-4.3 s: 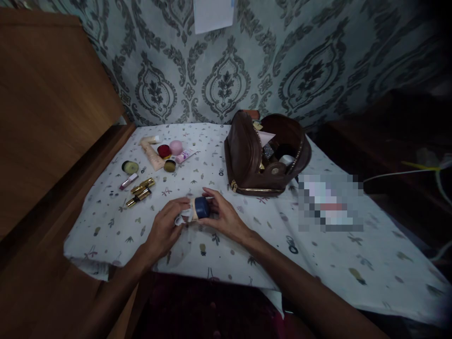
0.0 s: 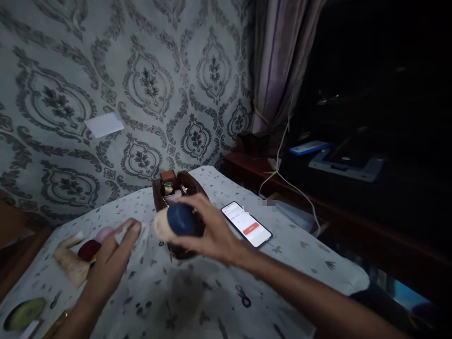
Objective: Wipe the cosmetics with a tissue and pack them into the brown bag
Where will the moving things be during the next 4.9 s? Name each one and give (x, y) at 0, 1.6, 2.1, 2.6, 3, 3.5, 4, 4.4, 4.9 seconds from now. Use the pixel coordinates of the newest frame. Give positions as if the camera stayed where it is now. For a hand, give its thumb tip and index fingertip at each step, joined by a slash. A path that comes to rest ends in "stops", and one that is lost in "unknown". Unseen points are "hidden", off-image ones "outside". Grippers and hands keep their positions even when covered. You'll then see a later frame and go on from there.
peach container with dark blue cap: (176, 222) (178, 180) (174, 181) (172, 180) (172, 182) (174, 185) hidden hidden hidden
white tissue: (121, 234) hidden (163, 180) (161, 179) (162, 179) (162, 179) (157, 180) (155, 183) hidden
right hand: (170, 243)/(174, 200) (184, 188)/(175, 177) (182, 187)/(171, 178) (179, 186)/(168, 178) (179, 189)/(168, 180) (185, 192)/(173, 185) (179, 188)/(169, 188) stops

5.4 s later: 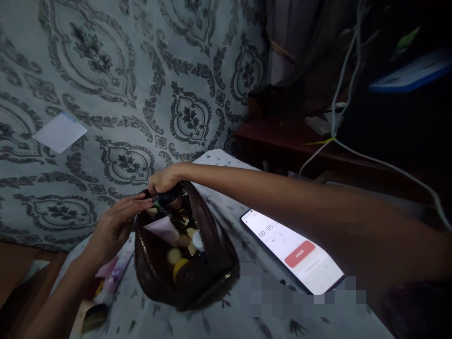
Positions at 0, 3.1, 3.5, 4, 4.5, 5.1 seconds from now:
cream tube with white cap: (76, 273) (76, 273) (83, 286) (95, 308) outside outside
left hand: (135, 215)/(154, 206) (44, 309)/(54, 296) (86, 269)/(88, 256) (58, 278)/(63, 263) outside outside

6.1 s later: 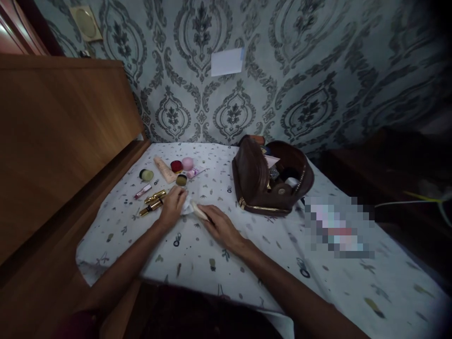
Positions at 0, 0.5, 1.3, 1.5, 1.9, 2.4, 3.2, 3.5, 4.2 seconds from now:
white tissue: (186, 206) (182, 212) (203, 233) (190, 222) (169, 217) (176, 213) (180, 205) (207, 220) (189, 210)
cream tube with white cap: (199, 212) (197, 215) (193, 211) (199, 217) (197, 219) (191, 211) (192, 209) (189, 207) (196, 211)
left hand: (185, 191)/(185, 197) (182, 212)/(180, 210) (197, 233)/(210, 231) (190, 223)/(196, 219) (172, 218)/(173, 217) (177, 214)/(181, 211) (176, 208)/(186, 199) (196, 224)/(211, 215) (183, 215)/(195, 205)
right hand: (202, 220)/(195, 206) (196, 235)/(194, 209) (198, 234)/(194, 211) (202, 232)/(194, 208) (187, 202)/(181, 201) (201, 217)/(200, 209) (202, 218)/(201, 209) (206, 217)/(202, 209) (203, 218)/(202, 200)

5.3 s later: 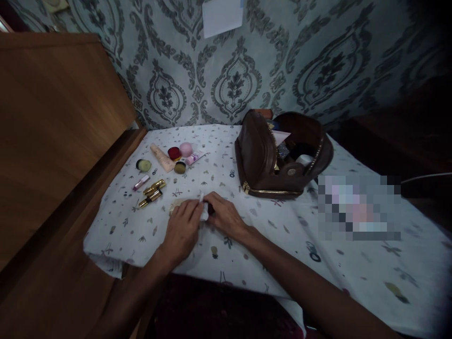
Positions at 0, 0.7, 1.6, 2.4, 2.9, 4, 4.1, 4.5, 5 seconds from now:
white tissue: (203, 211) (183, 212) (179, 213) (183, 212) (175, 208) (177, 210) (175, 211) (181, 209) (203, 209)
cream tube with white cap: (178, 206) (193, 209) (191, 211) (193, 210) (192, 208) (193, 209) (192, 208) (196, 205) (188, 200)
left hand: (190, 216)/(203, 203) (175, 219)/(188, 205) (170, 221)/(181, 206) (173, 224)/(185, 214) (168, 222)/(177, 213) (167, 215)/(181, 205) (167, 216)/(180, 206) (172, 215)/(184, 206) (189, 217)/(205, 203)

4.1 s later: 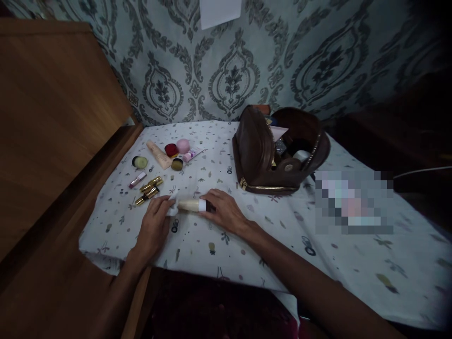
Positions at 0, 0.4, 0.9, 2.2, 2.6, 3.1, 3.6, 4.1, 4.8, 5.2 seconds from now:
white tissue: (172, 207) (179, 206) (200, 205) (170, 194) (168, 192) (204, 201) (176, 201) (171, 206) (191, 210) (186, 204)
cream tube with white cap: (189, 204) (193, 201) (186, 197) (192, 201) (192, 194) (192, 197) (192, 201) (190, 203) (196, 208) (194, 205)
left hand: (164, 213)/(178, 202) (170, 212)/(182, 203) (186, 213)/(203, 199) (175, 197)/(179, 189) (173, 194)/(178, 187) (195, 202)/(206, 194) (172, 204)/(181, 194) (164, 208)/(176, 203) (178, 215)/(193, 208) (174, 211)/(190, 197)
right hand: (200, 211)/(200, 200) (202, 210)/(200, 197) (203, 209)/(200, 193) (203, 208)/(202, 199) (203, 200)/(202, 191) (205, 204)/(202, 196) (203, 206)/(203, 199) (201, 210)/(198, 200) (198, 218)/(199, 207) (199, 214)/(197, 203)

